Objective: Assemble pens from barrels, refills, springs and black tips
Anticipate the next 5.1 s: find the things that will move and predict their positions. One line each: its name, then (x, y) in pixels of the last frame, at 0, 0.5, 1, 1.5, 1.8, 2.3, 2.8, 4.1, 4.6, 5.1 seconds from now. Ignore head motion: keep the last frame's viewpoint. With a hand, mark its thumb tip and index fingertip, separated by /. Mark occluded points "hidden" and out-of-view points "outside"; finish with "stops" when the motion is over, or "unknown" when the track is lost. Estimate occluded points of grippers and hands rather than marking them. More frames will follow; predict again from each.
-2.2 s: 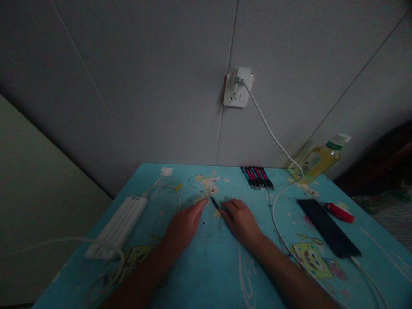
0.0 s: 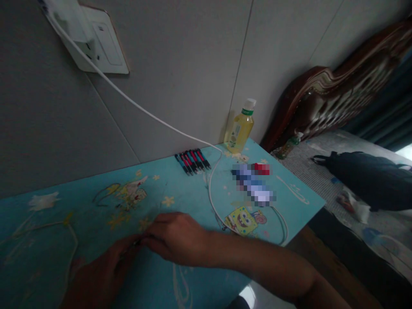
black pen grip section: hidden (147, 224) (142, 228) (144, 227) (144, 230) (117, 254) (131, 249) (135, 245) (130, 234) (119, 237)
right hand: (143, 247)/(144, 241) (160, 227)/(154, 223) (158, 226)/(155, 222) (160, 226)/(157, 222) (160, 227)/(156, 223) (139, 246)/(131, 245) (141, 245)/(149, 249) (145, 246)/(143, 246) (135, 231)/(144, 241) (125, 233)/(124, 228)

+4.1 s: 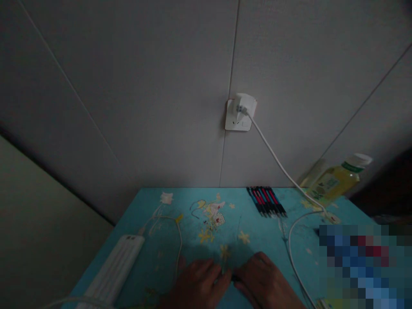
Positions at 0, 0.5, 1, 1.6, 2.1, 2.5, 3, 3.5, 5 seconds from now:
white pen barrel with black clicker: hidden hidden hidden hidden hidden hidden hidden (202, 240) (213, 258)
black pen grip section: (234, 278) (229, 261) (219, 258) (219, 263) (218, 259) (219, 259) (219, 259) stops
small pen tip: hidden hidden hidden hidden hidden hidden hidden (242, 238) (227, 256)
left hand: (222, 279)/(228, 272) (225, 271)/(221, 262) (216, 263)/(215, 259) (216, 268)/(211, 269) (214, 265)/(215, 261) (215, 266)/(215, 264) (214, 264)/(216, 259) stops
right hand: (238, 283)/(234, 281) (233, 262)/(235, 275) (223, 257)/(219, 251) (224, 256)/(225, 272) (225, 255)/(223, 259) (285, 238)/(283, 230) (291, 240)/(287, 243) (247, 240)/(243, 240) (229, 259)/(226, 257)

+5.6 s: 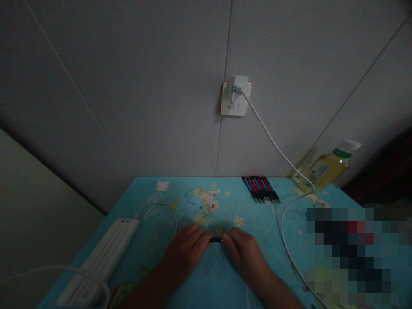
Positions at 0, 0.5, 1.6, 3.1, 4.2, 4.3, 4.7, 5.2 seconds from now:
white pen barrel with black clicker: hidden hidden hidden hidden (208, 233) (210, 239) (228, 262) (249, 254)
black pen grip section: (216, 239) (214, 242) (215, 241) (225, 224) (214, 258) (216, 264) (229, 295) (245, 277)
small pen tip: (223, 239) hidden hidden hidden hidden (220, 280) outside (243, 291)
left hand: (209, 243)/(212, 240) (208, 243)/(212, 241) (207, 242)/(212, 239) (205, 216)/(199, 202) (209, 226)/(201, 208) (212, 229)/(203, 208) (233, 253)/(216, 218) (218, 240)/(220, 231)
right hand: (223, 237)/(222, 247) (220, 245)/(222, 261) (223, 244)/(224, 257) (231, 229)/(225, 232) (217, 244)/(211, 272) (219, 240)/(216, 260) (229, 230)/(222, 237) (254, 221)/(259, 239)

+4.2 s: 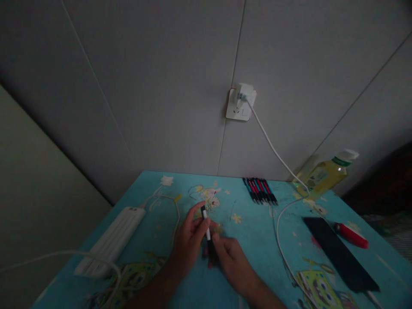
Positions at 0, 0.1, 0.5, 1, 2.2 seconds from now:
white pen barrel with black clicker: (207, 225) (209, 231) (224, 252) (243, 247) (242, 248)
black pen grip section: (211, 247) (213, 252) (222, 279) (238, 266) (236, 266)
small pen tip: hidden (215, 266) (221, 294) (235, 277) (233, 278)
left hand: (208, 219)/(202, 202) (211, 221)/(204, 203) (229, 244)/(215, 213) (215, 232)/(218, 225) (219, 240)/(222, 231)
right hand: (214, 235)/(207, 260) (217, 232)/(213, 250) (227, 224)/(219, 229) (250, 218)/(253, 234) (249, 220)/(253, 236)

